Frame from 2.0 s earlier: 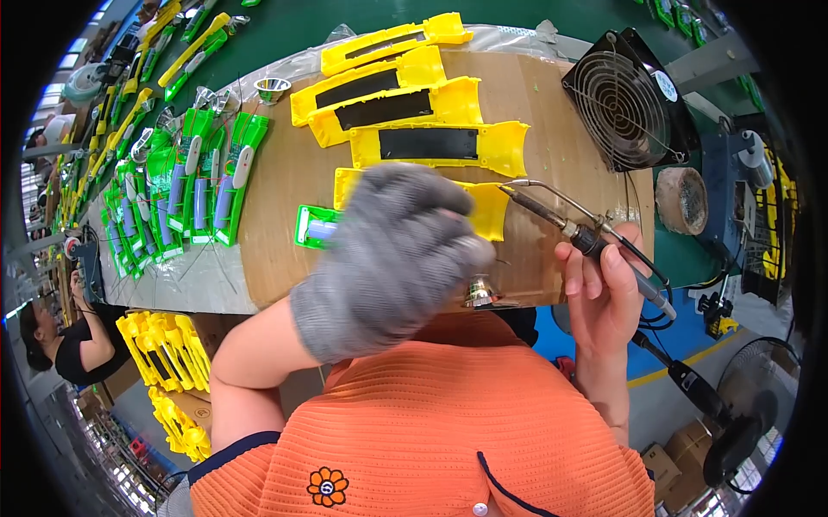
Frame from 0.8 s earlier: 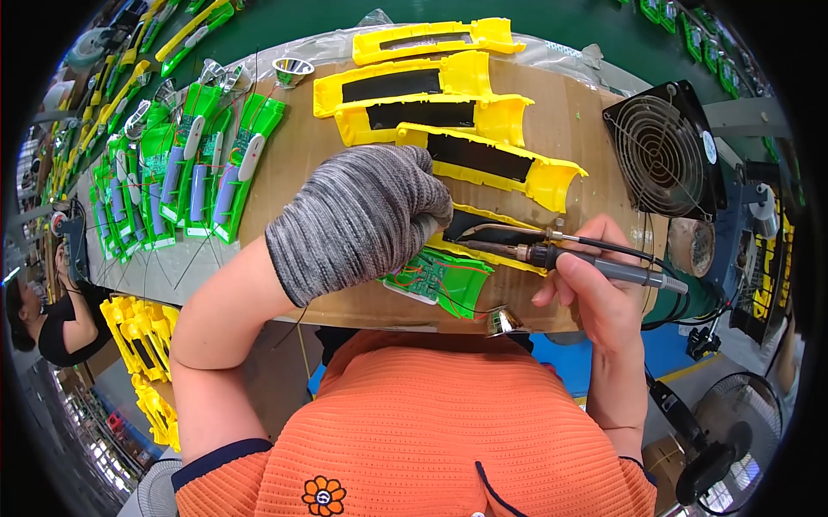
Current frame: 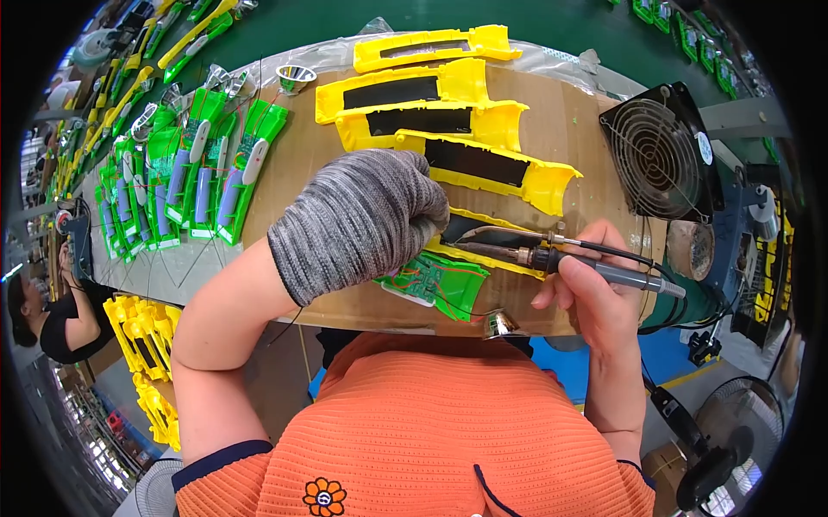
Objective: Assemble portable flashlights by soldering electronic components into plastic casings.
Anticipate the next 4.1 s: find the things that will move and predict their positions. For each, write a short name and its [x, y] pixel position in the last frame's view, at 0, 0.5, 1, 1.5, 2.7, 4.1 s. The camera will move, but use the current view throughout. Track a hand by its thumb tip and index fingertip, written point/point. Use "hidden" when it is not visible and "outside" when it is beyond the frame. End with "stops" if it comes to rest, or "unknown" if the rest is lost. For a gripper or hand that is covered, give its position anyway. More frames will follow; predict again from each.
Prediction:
soldering iron with solder feed tube: [550, 260] [586, 272] [569, 267] [603, 281] [596, 278] [577, 306]
yellow casing half with black panel: [476, 238] [489, 242] [471, 236] [445, 208] stops
green casing half with battery, circuit board and reflector: [414, 277] [414, 277] [414, 277] [414, 277] [414, 277] [420, 255]
left hand: [425, 224]/[435, 214] [421, 225]/[423, 213] [455, 272]/[463, 258] [481, 247]/[477, 236] [472, 245]/[470, 236] [369, 285]/[380, 277]
right hand: [566, 261]/[577, 256] [603, 278]/[607, 268] [588, 277]/[584, 271] [620, 288]/[624, 279] [606, 286]/[616, 279] [598, 316]/[601, 301]

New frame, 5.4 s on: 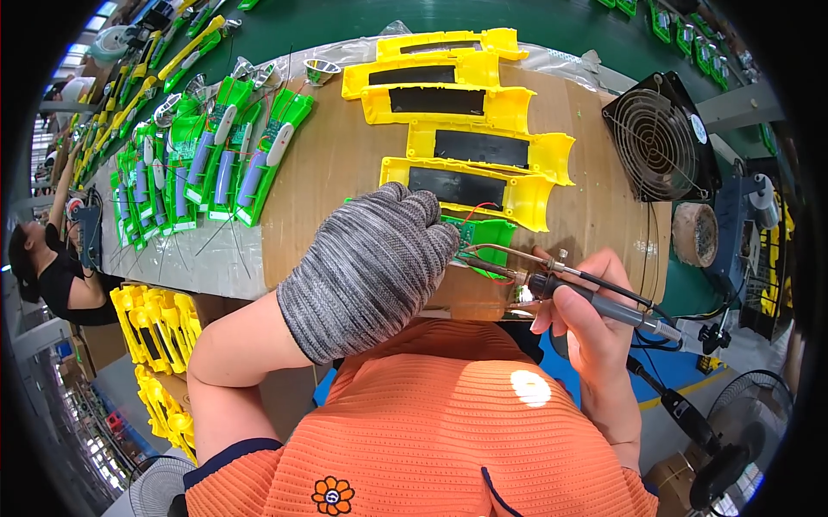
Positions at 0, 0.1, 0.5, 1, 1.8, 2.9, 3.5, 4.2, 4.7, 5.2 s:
soldering iron with solder feed tube: [546, 287] [545, 286] [545, 287] [620, 234] [634, 240] [638, 215] [601, 280] [548, 257] [537, 255] [563, 259]
yellow casing half with black panel: [462, 190] [462, 190] [462, 190] [470, 192] [382, 6] hidden [269, 7] stops
green casing half with battery, circuit board and reflector: [458, 237] [458, 237] [459, 237] [439, 237] [394, 15] hidden [274, 16] stops
green casing half with battery, circuit board and reflector: hidden hidden hidden hidden hidden outside [436, 214] [443, 220] stops
left hand: [427, 258]/[438, 241] [427, 258]/[438, 241] [429, 257]/[438, 242] [412, 185]/[427, 149] [325, 50]/outside [243, 40]/outside [430, 242]/[449, 222] [434, 227]/[435, 217] [433, 228]/[432, 216] [426, 229]/[433, 215]
right hand: [562, 291]/[577, 282] [559, 292]/[575, 283] [560, 295]/[578, 285] [636, 239]/[634, 245] [652, 247]/[648, 257] [656, 224]/[654, 221] [622, 288]/[624, 274] [567, 262]/[580, 253] [556, 262]/[569, 252] [580, 263]/[593, 255]

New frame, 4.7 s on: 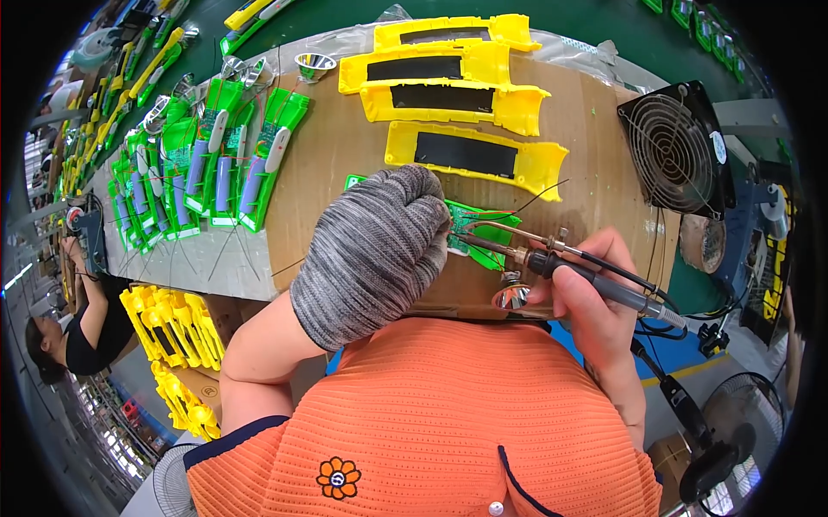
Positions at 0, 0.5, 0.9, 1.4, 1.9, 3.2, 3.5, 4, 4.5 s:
soldering iron with solder feed tube: [543, 264] [568, 268] [646, 255] [653, 223] [597, 238] [572, 235] [576, 234] [572, 235] [594, 235]
yellow casing half with black panel: [472, 156] [472, 156] [472, 156] [472, 156] [522, 204] [525, 211] stops
green casing half with battery, circuit board and reflector: [449, 225] [449, 225] [449, 225] [454, 242] stops
left hand: [440, 235]/[438, 223] [432, 234]/[439, 222] [442, 236]/[438, 225] [525, 223]/[543, 201] [450, 191]/[454, 173] [463, 194]/[462, 184] stops
right hand: [561, 273]/[575, 261] [585, 275]/[598, 266] [669, 266]/[665, 258] [672, 233]/[665, 250] [616, 244]/[618, 238] [588, 241]/[600, 236] [593, 238]/[605, 232] [590, 238]/[600, 235] [607, 239]/[619, 233]

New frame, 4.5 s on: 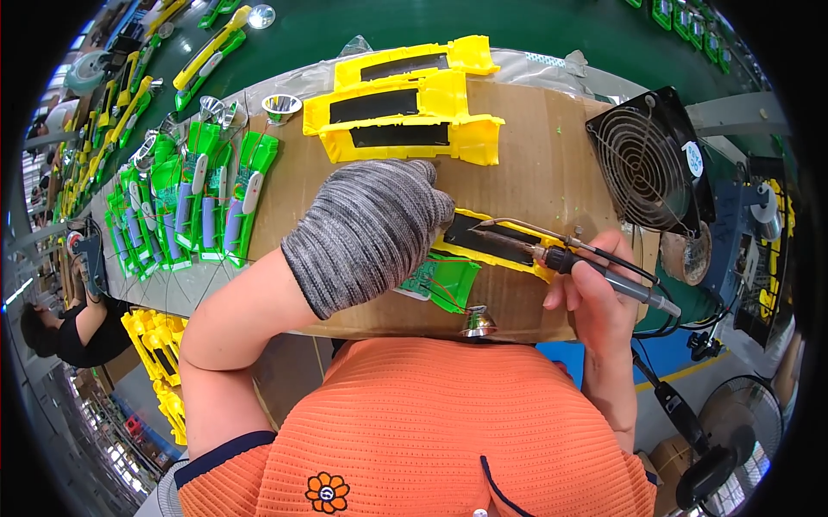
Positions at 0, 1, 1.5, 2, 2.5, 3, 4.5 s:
soldering iron with solder feed tube: [560, 260] [587, 268] [565, 259] [589, 281] [569, 272] [570, 273] [556, 298]
yellow casing half with black panel: [492, 240] [499, 242] [466, 225] [439, 204] stops
left hand: [425, 227]/[425, 217] [434, 233]/[439, 214] [466, 274]/[478, 254] [470, 245]/[463, 238] [471, 242]/[464, 234] [471, 246]/[464, 235] [306, 247]/[297, 227]
right hand: [573, 264]/[588, 256] [602, 277]/[608, 267] [590, 267]/[582, 263] [606, 289]/[622, 281] [582, 282]/[598, 273] [581, 285]/[600, 275] [574, 311]/[582, 298]

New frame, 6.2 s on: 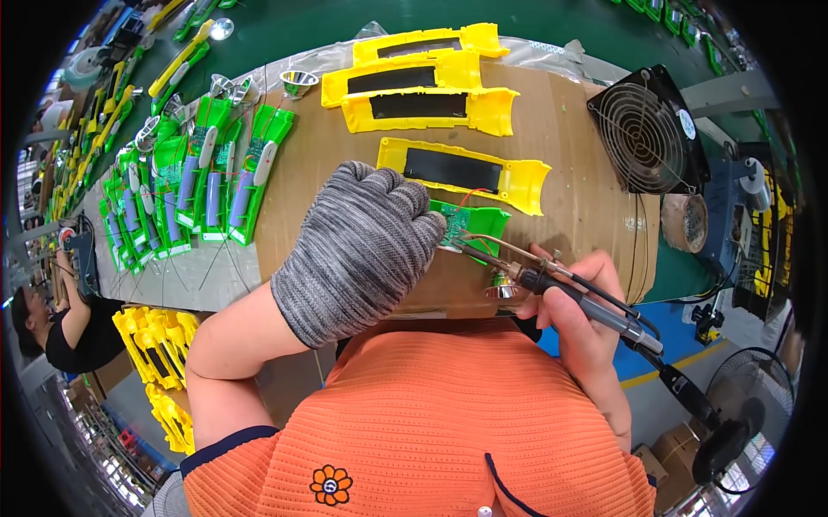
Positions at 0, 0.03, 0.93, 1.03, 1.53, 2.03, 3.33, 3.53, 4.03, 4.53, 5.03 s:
soldering iron with solder feed tube: [536, 282] [534, 282] [597, 250] [609, 238] [619, 232] [617, 233] [622, 232] [624, 234] [587, 295] [555, 296] [544, 295]
yellow casing half with black panel: [458, 172] [458, 172] [458, 172] [458, 172] [463, 201] outside [469, 195] stops
green casing half with battery, circuit board and reflector: [448, 225] [447, 225] [446, 227] [448, 228] [441, 231] outside [443, 246] [443, 246] [451, 243] [462, 245] [461, 245]
left hand: [416, 242]/[424, 225] [417, 242]/[424, 225] [418, 246]/[424, 227] [430, 250]/[433, 226] [397, 228]/[438, 169] [294, 19]/outside [435, 198]/[446, 162] [381, 166]/[421, 141] [406, 268]/[429, 256] [436, 265]/[450, 253] [441, 265]/[445, 249]
right hand: [549, 290]/[568, 281] [548, 291]/[567, 281] [611, 261]/[617, 258] [624, 247]/[624, 250] [634, 244]/[634, 246] [635, 243]/[632, 244] [637, 240]/[635, 248] [640, 244]/[637, 252] [608, 301]/[613, 289] [569, 302]/[582, 292] [558, 302]/[573, 291]

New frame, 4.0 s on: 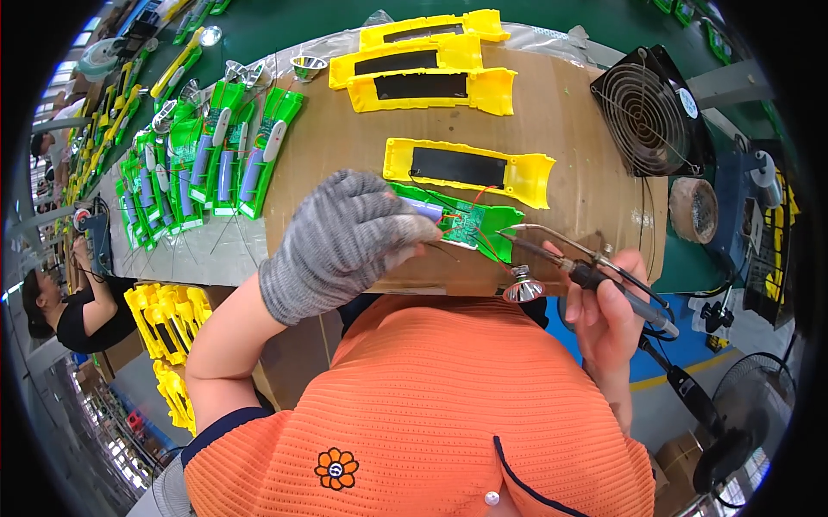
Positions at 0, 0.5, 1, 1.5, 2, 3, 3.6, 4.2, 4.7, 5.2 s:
soldering iron with solder feed tube: [587, 277] [555, 277] [543, 276] [608, 277] [711, 280] [637, 242] [633, 239] [643, 245] [642, 252] [647, 234]
yellow casing half with black panel: [463, 168] [463, 168] [463, 168] [463, 168] [463, 168] outside outside stops
green casing half with battery, circuit board and reflector: [449, 218] [460, 221] [460, 222] [462, 224] [461, 226] [364, 9] [307, 11] stops
green casing half with battery, circuit board and reflector: hidden hidden hidden hidden hidden outside outside outside outside [415, 223]
left hand: [405, 243]/[427, 231] [434, 240]/[447, 228] [439, 241]/[443, 225] [439, 236]/[449, 224] [438, 240]/[446, 226] [335, 29]/outside [426, 113]/[449, 52] outside [237, 7]/[223, 5] [345, 231]/[363, 177]
right hand: [608, 283]/[614, 271] [569, 284]/[583, 275] [557, 283]/[574, 273] [627, 283]/[633, 282] [712, 292]/[708, 298] [645, 250]/[647, 255] [640, 251]/[644, 254] [653, 252]/[650, 260] [651, 258]/[647, 266] [659, 244]/[654, 251]

